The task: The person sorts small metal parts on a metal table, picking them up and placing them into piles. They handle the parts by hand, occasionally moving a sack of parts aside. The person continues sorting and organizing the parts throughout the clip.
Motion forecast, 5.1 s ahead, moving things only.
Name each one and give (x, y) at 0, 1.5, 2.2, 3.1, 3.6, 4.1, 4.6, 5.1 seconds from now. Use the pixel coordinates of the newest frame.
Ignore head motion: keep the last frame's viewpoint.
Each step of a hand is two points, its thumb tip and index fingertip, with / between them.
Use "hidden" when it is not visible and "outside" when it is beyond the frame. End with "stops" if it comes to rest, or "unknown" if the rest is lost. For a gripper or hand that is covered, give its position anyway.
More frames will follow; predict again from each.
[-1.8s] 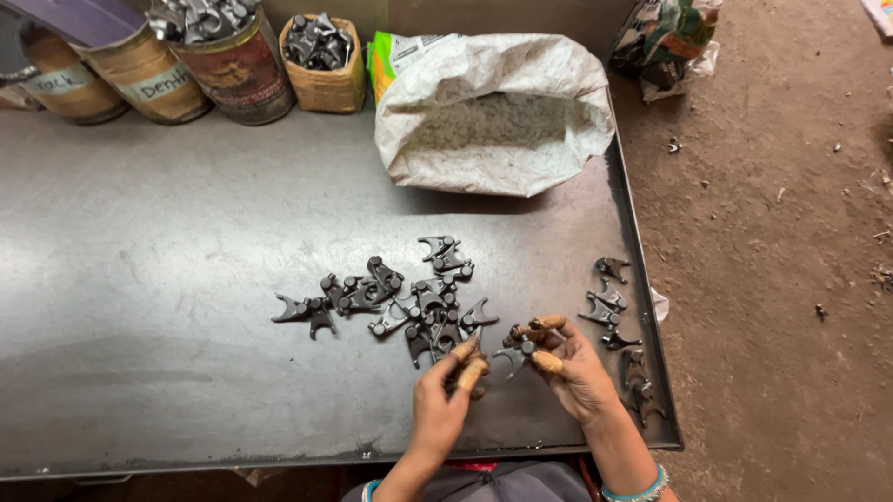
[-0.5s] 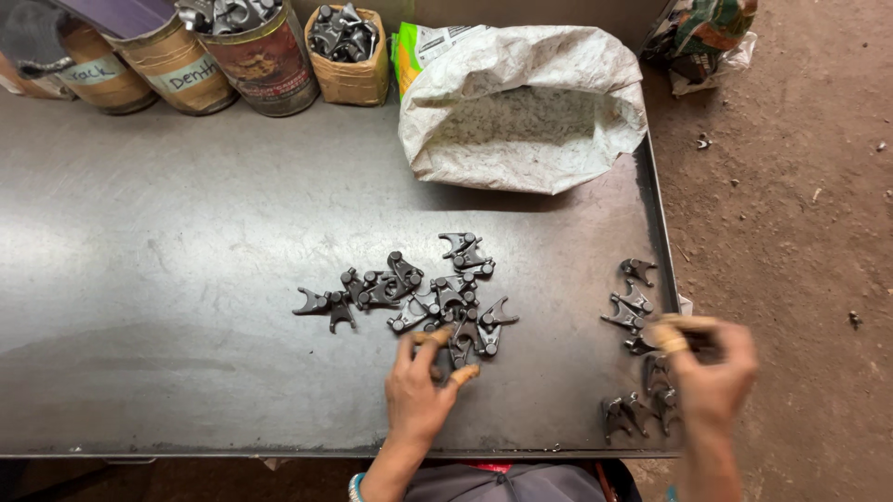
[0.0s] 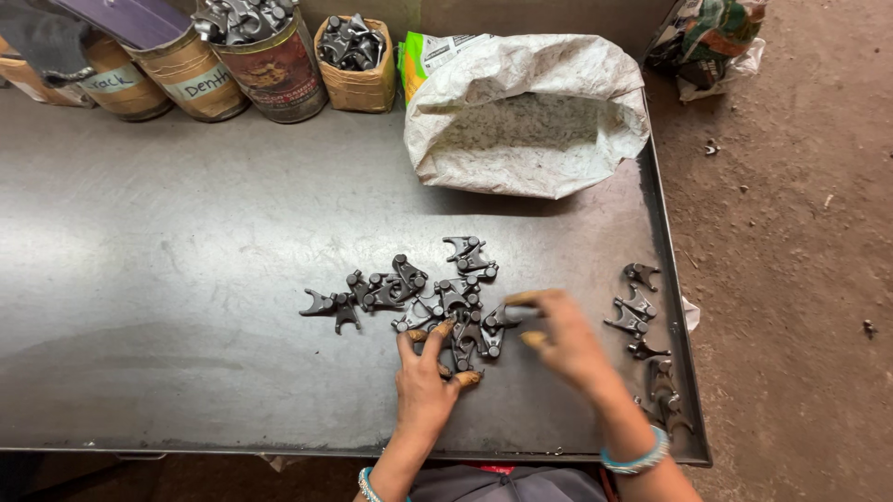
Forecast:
bunch of metal shift forks: hidden (453, 376) (450, 361) (478, 374) (473, 392) (481, 399) (451, 375) (471, 380)
small metal shift fork: hidden hidden (508, 329) (537, 368) (543, 365) (552, 378) hidden hidden
small metal shift fork: hidden hidden hidden hidden hidden hidden (499, 357) (560, 355)
left hand: (472, 376)/(446, 328) (433, 352)/(448, 350) (455, 334)/(442, 308) (487, 352)/(481, 328) (478, 369)/(479, 352) (487, 368)/(494, 361) (436, 338)/(457, 338) (468, 348)/(479, 349)
right hand: (529, 337)/(518, 300) (510, 366)/(515, 336) (511, 342)/(504, 315) (556, 379)/(559, 347) (567, 360)/(547, 360) (559, 354)/(550, 359) (518, 373)/(499, 350) (578, 356)/(569, 331)

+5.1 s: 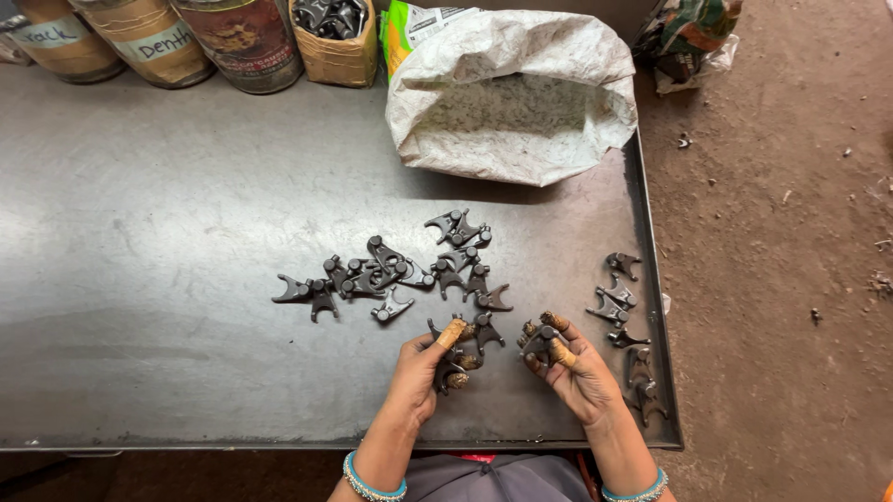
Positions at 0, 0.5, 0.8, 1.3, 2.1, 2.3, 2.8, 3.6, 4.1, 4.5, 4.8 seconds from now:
bunch of metal shift forks: (449, 367) (466, 377) (454, 374) (414, 353) (442, 362) (463, 376) (421, 364) (404, 361) (461, 364) (479, 191) (485, 85)
small metal shift fork: (539, 342) (522, 344) (605, 321) hidden hidden hidden hidden hidden hidden hidden hidden
small metal shift fork: (486, 330) (486, 330) (486, 330) (486, 330) (526, 342) (481, 343) hidden hidden hidden hidden hidden
small metal shift fork: (493, 297) (493, 297) (493, 297) (493, 297) (493, 297) (493, 297) (512, 320) hidden hidden hidden hidden
small metal shift fork: (477, 279) (477, 279) (477, 279) (477, 279) (477, 279) (477, 279) (477, 279) (477, 279) (477, 279) (502, 283) (481, 299)
left hand: (447, 335)/(458, 336) (462, 345)/(473, 344) (451, 343)/(462, 342) (425, 336)/(427, 324) (460, 356)/(457, 334) (443, 333)/(469, 346) (397, 328)/(418, 334) (369, 337)/(401, 327) (456, 352)/(458, 335) (464, 129)/(474, 150) (470, 147)/(458, 122)
right hand: (557, 343)/(548, 318) (534, 339)/(529, 320) (619, 325)/(627, 312) (625, 298)/(638, 285) (527, 352)/(521, 327) (502, 349)/(496, 326) (492, 330)/(497, 310) (459, 356)/(466, 328) (473, 348)/(474, 331) (492, 289)/(494, 261) (477, 311)/(471, 277)

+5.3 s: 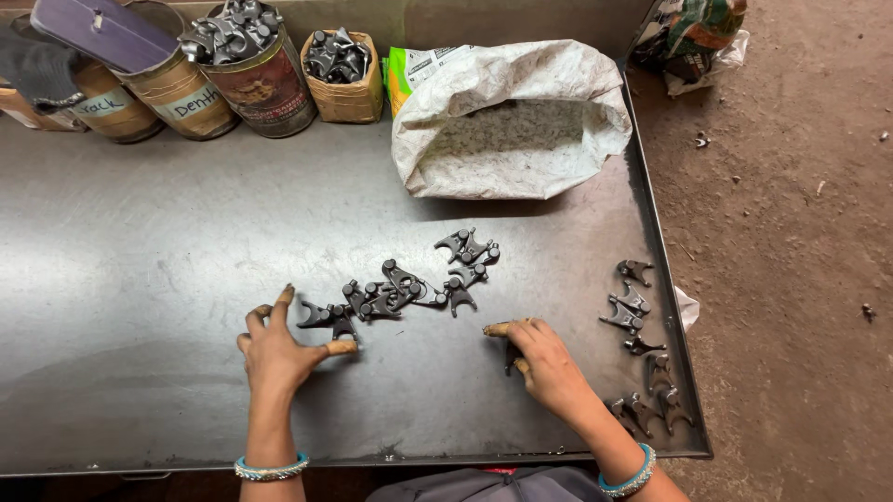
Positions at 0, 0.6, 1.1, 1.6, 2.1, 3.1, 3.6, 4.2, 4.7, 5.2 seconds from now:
small metal shift fork: (515, 356) (749, 382) hidden hidden hidden hidden hidden hidden hidden hidden
small bunch of metal shift forks: hidden hidden hidden hidden hidden (424, 365) (466, 371) (464, 377) (489, 389) (449, 382)
small metal shift fork: hidden hidden hidden hidden hidden (533, 346) (570, 353) hidden hidden hidden
small metal shift fork: hidden hidden hidden hidden hidden hidden (522, 340) (519, 344) (536, 375) hidden
left hand: (349, 356)/(289, 299) (386, 352)/(346, 281) (438, 360)/(415, 287) (460, 367)/(424, 313) (470, 363)/(440, 316) (444, 348)/(433, 326) (486, 363)/(471, 336) (450, 351)/(462, 345) (472, 360)/(479, 354) (438, 352)/(447, 340)
right hand: (519, 363)/(492, 330) (715, 382)/(739, 372) (658, 427)/(673, 428) (647, 342)/(663, 331) (523, 339)/(535, 331) (518, 356)/(534, 337) (592, 345)/(583, 342) (525, 356)/(517, 326) (540, 380)/(535, 354) (485, 365)/(496, 329)

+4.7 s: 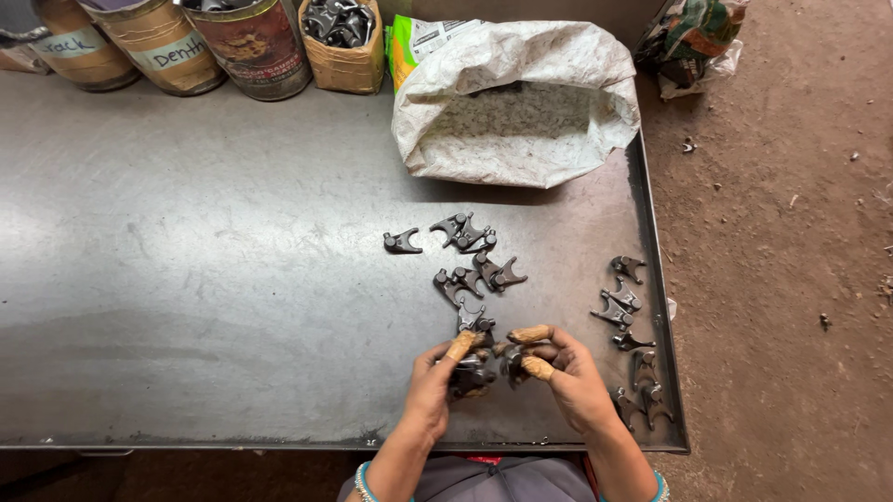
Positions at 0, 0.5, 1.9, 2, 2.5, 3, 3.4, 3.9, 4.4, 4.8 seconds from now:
small bunch of metal shift forks: (470, 374) (432, 365) hidden hidden hidden hidden hidden hidden hidden hidden
small metal shift fork: hidden hidden hidden hidden hidden hidden (527, 353) (546, 344) (493, 365) (403, 359)
left hand: (456, 344)/(462, 338) (423, 334)/(432, 323) (442, 265)/(421, 212) (440, 286)/(428, 213) (427, 308)/(447, 240) (445, 349)/(450, 280) (434, 360)/(401, 300) (454, 332)/(431, 287) (441, 339)/(465, 336) (386, 319)/(414, 319)
right hand: (523, 366)/(520, 341) (469, 349)/(483, 314) (662, 407)/(674, 397) (637, 418)/(639, 416) (698, 379)/(703, 379) (507, 328)/(505, 302) (538, 372)/(550, 346) (570, 345)/(559, 340) (513, 368)/(508, 351) (496, 359)/(491, 337)

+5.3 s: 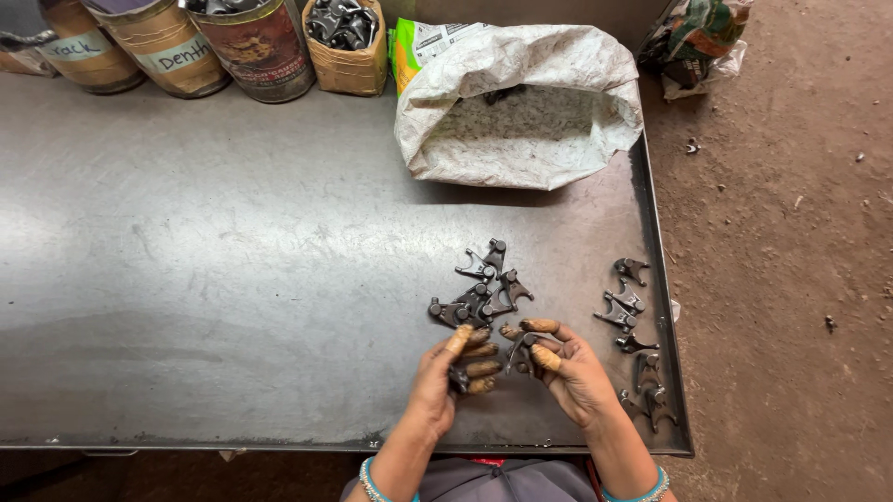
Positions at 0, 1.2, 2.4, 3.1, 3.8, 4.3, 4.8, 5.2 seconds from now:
bunch of metal shift forks: hidden (449, 359) (463, 378) (474, 383) (460, 383) (441, 368) (443, 365) (464, 367)
small metal shift fork: (513, 289) (513, 289) (530, 303) (529, 339) (556, 357) (584, 361) (611, 365) (611, 365)
small metal shift fork: hidden (487, 306) (487, 306) (487, 306) (487, 306) (487, 306) (531, 317) (527, 334)
left hand: (459, 332)/(481, 335) (442, 335)/(445, 320) (446, 343)/(473, 348) (465, 351)/(487, 337) (453, 350)/(474, 336) (432, 332)/(439, 306) (436, 331)/(443, 305) (452, 330)/(469, 311)
right hand: (537, 351)/(531, 326) (553, 333)/(537, 336) (515, 314)/(528, 290) (532, 362)/(538, 325) (543, 366)/(548, 336) (550, 346)/(548, 318) (525, 327)/(530, 306) (541, 323)/(524, 318)

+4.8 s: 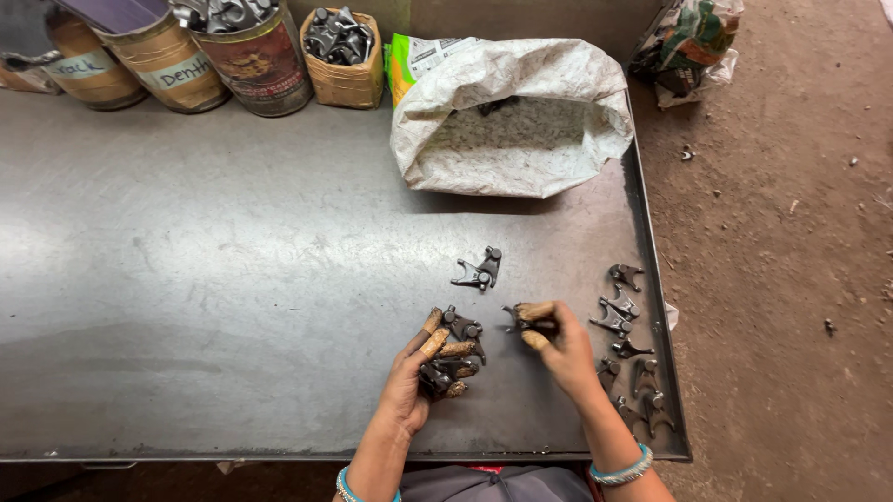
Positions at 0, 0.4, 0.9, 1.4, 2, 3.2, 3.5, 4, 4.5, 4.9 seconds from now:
bunch of metal shift forks: (441, 372) (462, 374) (446, 373) (446, 376) (468, 377) (457, 376) (462, 382) (461, 387) (457, 393) (405, 366)
shiny metal shift fork: (473, 275) (473, 275) (482, 296) (518, 327) (504, 357) hidden hidden hidden hidden hidden
small metal shift fork: (490, 264) (490, 264) (490, 264) (490, 264) (490, 264) (541, 365) (542, 369) (537, 367) (483, 356) hidden
left hand: (434, 338)/(440, 313) (450, 337)/(466, 318) (423, 336)/(457, 336) (425, 339)/(455, 337) (447, 346)/(471, 343) (443, 342)/(469, 339) (448, 349)/(470, 345) (448, 355)/(466, 349) (440, 358)/(460, 357) (383, 337)/(412, 328)
right hand: (522, 334)/(527, 312) (538, 329)/(521, 324) (484, 312)/(483, 296) (526, 339)/(531, 322) (517, 327)/(503, 334) (545, 380)/(555, 340) (558, 375)/(555, 340) (551, 373)/(552, 341) (480, 340)/(484, 325) (458, 339)/(466, 311)

